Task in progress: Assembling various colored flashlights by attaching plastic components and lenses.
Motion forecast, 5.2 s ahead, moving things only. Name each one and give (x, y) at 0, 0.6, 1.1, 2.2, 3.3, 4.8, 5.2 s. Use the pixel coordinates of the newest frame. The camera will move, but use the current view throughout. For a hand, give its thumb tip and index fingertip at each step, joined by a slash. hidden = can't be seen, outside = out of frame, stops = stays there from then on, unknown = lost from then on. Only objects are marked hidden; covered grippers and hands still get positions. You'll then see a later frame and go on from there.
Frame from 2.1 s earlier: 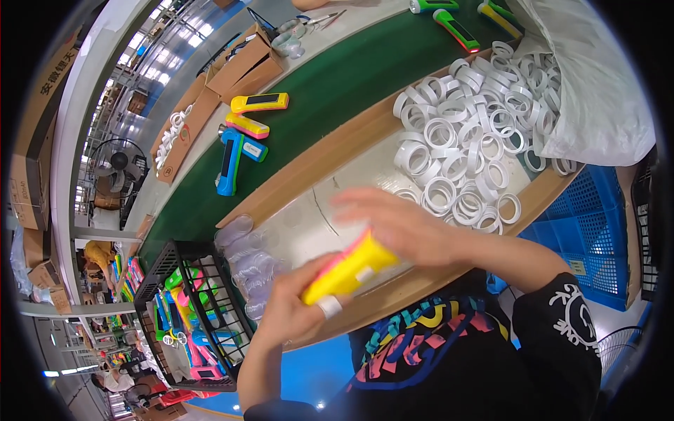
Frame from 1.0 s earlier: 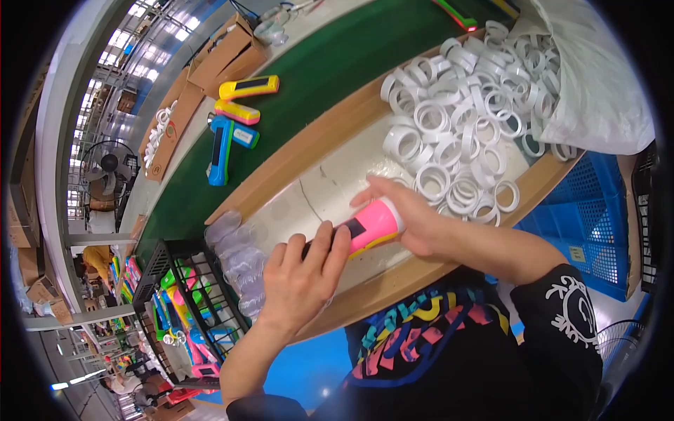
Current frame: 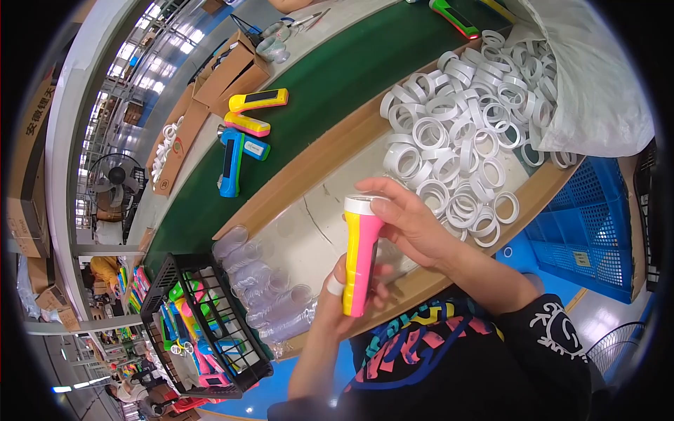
pink and yellow flashlight: (359, 258) (378, 255) (331, 181) (379, 149) stops
green and blue flashlight: (231, 164) (231, 164) (231, 164) (254, 150) (319, 208) (308, 209) (293, 282)
blue and green flashlight: (252, 147) (252, 147) (252, 147) (262, 132) (312, 172) stops
yellow flashlight with black panel: (258, 100) (258, 100) (258, 100) (261, 101) (352, 198) stops
pink and yellow flashlight: (246, 124) (246, 124) (246, 124) (260, 115) (327, 149) stops
white plastic ring: (363, 205) (394, 213) (331, 131) hidden (377, 106) stops
white plastic ring: hidden hidden hidden hidden hidden (342, 256) (353, 238)
left hand: (346, 271)/(367, 253) (394, 288)/(381, 260) (342, 204)/(341, 193) (245, 142)/(236, 152) (291, 233)/(282, 216) (326, 232)/(285, 213) (299, 325)/(270, 279)
right hand: (371, 204)/(354, 192) (384, 225)/(395, 213) (390, 169)/(393, 150) (265, 112)/(278, 104) (388, 237)/(379, 215) (353, 276)/(330, 233) (359, 260)/(346, 206)

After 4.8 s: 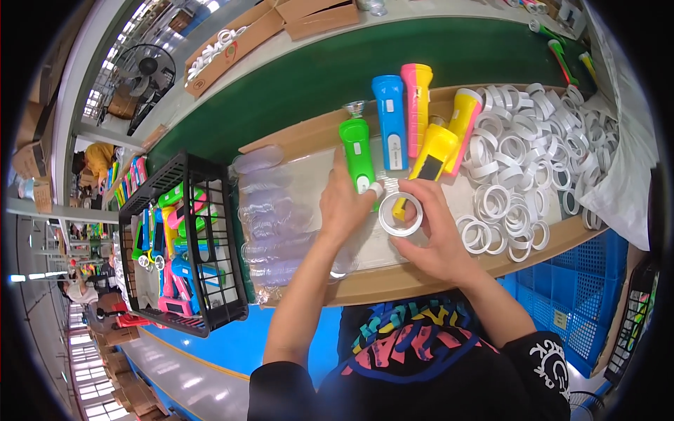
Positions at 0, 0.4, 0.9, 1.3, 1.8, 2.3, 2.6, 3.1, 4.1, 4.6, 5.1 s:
green and blue flashlight: (359, 158) (341, 221) (344, 240) (381, 262) (416, 236) (412, 229) (405, 249) (424, 271) (437, 283) (393, 239) (358, 91)
white plastic ring: (400, 214) (414, 200) (410, 214) (430, 242) (434, 220) (437, 203) (426, 198) (427, 207) (447, 227) (411, 184) (400, 129)
left hand: (373, 187)/(336, 152) (330, 271)/(316, 208) (329, 290)/(323, 232) (335, 307)/(361, 268) (365, 279)/(390, 244) (381, 261)/(390, 223) (371, 255)/(401, 253) (400, 293)/(426, 274) (427, 314)/(445, 292) (362, 249)/(404, 238) (304, 182)/(302, 164)
right hand: (398, 239)/(401, 184) (411, 225)/(424, 166) (413, 238)/(421, 189) (426, 270)/(413, 211) (430, 203)/(406, 205) (432, 172)/(409, 182) (463, 195)/(428, 168) (453, 200)/(435, 193) (475, 218)/(455, 218) (462, 211)/(453, 198) (452, 251)/(461, 238)

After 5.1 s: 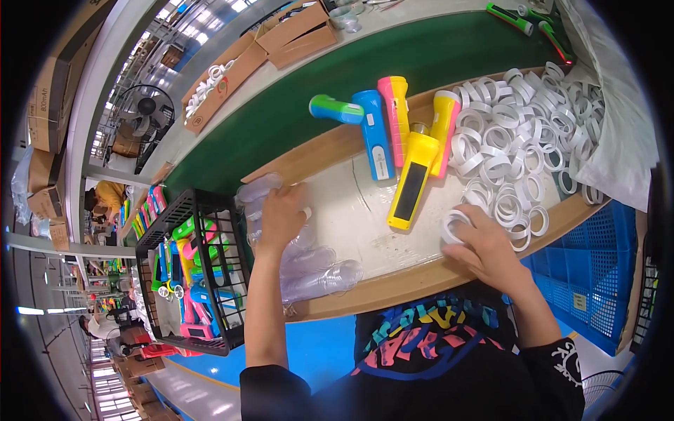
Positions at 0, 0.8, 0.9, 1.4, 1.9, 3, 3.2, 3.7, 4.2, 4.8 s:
yellow flashlight with black panel: (413, 181) (413, 181) (413, 177) (376, 258) (323, 295) (366, 251) (381, 263) (392, 257) (430, 303) (329, 208)
white plastic ring: (381, 142) (359, 83) stops
white plastic ring: (455, 226) (431, 208) (433, 208) (414, 203) (427, 195) (405, 207) (387, 205) (387, 208) (432, 233) (338, 156)
left hand: (304, 203)/(300, 186) (394, 207)/(383, 180) (401, 218)/(390, 185) (356, 313)/(341, 260) (342, 319)/(326, 269) (360, 281)/(358, 244) (357, 279)/(384, 260) (394, 280)/(385, 254) (419, 339)/(439, 298) (330, 222)/(349, 213)
right hand: (449, 251)/(457, 237) (455, 187)/(423, 192) (461, 187)/(431, 193) (434, 184)/(408, 182) (423, 191)/(401, 188) (396, 177)/(370, 191) (402, 203)/(377, 194) (396, 199)/(379, 190) (459, 228)/(442, 229) (437, 180)/(445, 167)

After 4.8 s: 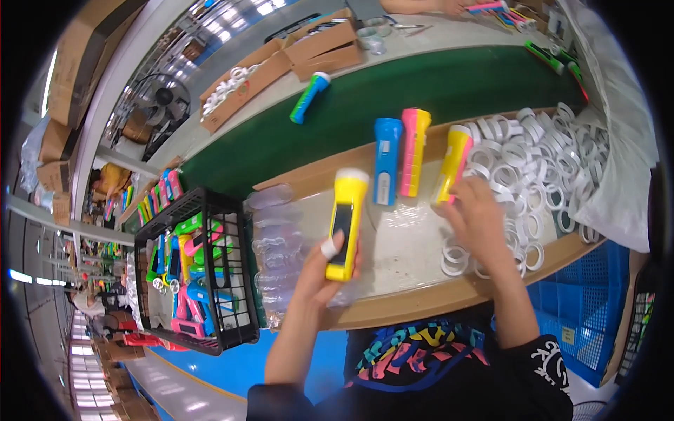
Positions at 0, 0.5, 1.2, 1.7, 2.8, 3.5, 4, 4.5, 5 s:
blue and green flashlight: (385, 160) (385, 160) (385, 160) (385, 160) (385, 160) (366, 176) (349, 243) (330, 254) (366, 293)
yellow flashlight with black panel: (344, 224) (404, 252) (373, 235) (357, 120) stops
white plastic ring: (353, 176) (419, 211) (384, 195) hidden (369, 95) stops
white plastic ring: hidden hidden hidden (469, 237) (385, 221) (413, 196) (404, 203) (400, 222) (427, 276)
left hand: (340, 237)/(358, 231) (404, 302)/(410, 266) (388, 272)/(376, 248) (306, 192)/(299, 173) (360, 206)/(363, 201) (330, 200)/(331, 180) (295, 272)/(305, 249) (274, 267)/(291, 258) (336, 324)/(329, 283)
right hand: (444, 209)/(452, 197) (423, 215)/(405, 196) (439, 244)/(448, 225) (466, 259)/(473, 251) (384, 244)/(387, 195) (406, 221)/(416, 170) (394, 229)/(402, 180) (398, 249)/(396, 211) (432, 289)/(410, 240)

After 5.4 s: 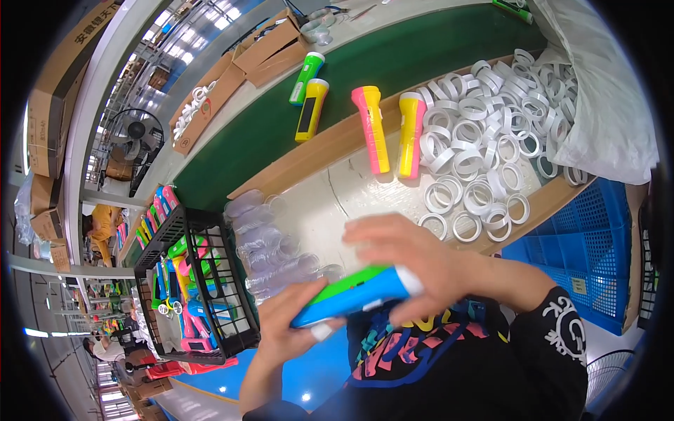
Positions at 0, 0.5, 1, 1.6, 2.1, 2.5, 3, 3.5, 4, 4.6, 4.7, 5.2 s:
blue and green flashlight: (354, 295) (359, 273) (391, 229) (379, 248) (376, 244) (362, 258) (329, 207) (390, 287) (389, 252) (313, 70) stops
white plastic ring: (409, 280) (412, 253) (420, 200) (406, 216) (388, 209) (375, 204) (335, 150) (388, 231) (393, 201) (326, 74) stops
white plastic ring: hidden hidden hidden hidden hidden hidden hidden hidden hidden (429, 225) (414, 218) (381, 208)
left hand: (340, 323)/(328, 286) (343, 290)/(330, 255) (365, 267)/(359, 236) (372, 283)/(358, 248) (360, 299)/(372, 257) (333, 270)/(377, 256) (305, 217)/(349, 211) (395, 320)/(415, 285) (393, 281)/(397, 250) (286, 204)/(283, 190) (278, 212)/(279, 201) (370, 199)/(369, 184)
right hand: (386, 329)/(356, 270) (391, 206)/(364, 212) (402, 180)/(385, 201) (394, 190)/(370, 201) (398, 216)/(385, 227) (402, 176)/(370, 181) (417, 197)/(416, 174) (416, 224)/(398, 217) (402, 196)/(401, 190) (430, 243)/(432, 229) (417, 241)/(420, 229) (403, 191)/(373, 195)

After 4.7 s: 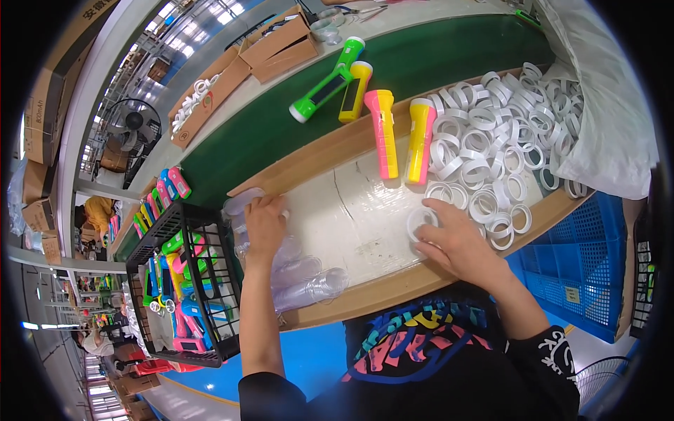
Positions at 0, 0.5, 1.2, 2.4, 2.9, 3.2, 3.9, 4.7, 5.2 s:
pink and yellow flashlight: (383, 134) (383, 134) (373, 184) (405, 229) (404, 235) (410, 272) (414, 230) (426, 274) (430, 284)
white plastic ring: (422, 223) (391, 212) (432, 181) (435, 200) (435, 217) (456, 258) (439, 206) (431, 222) (442, 230)
left hand: (281, 211)/(283, 200) (381, 203)/(380, 187) (360, 221)/(360, 187) (371, 270)/(392, 238) (357, 254)/(394, 241) (381, 298)/(388, 255) (388, 261)/(397, 226) (429, 303)/(424, 278) (424, 309)/(425, 286)
right hand: (424, 247)/(427, 234) (413, 196)/(383, 199) (451, 171)/(424, 170) (447, 184)/(420, 182) (425, 191)/(406, 204) (450, 253)/(428, 246) (434, 175)/(411, 194) (430, 217)/(423, 208) (449, 238)/(445, 224)

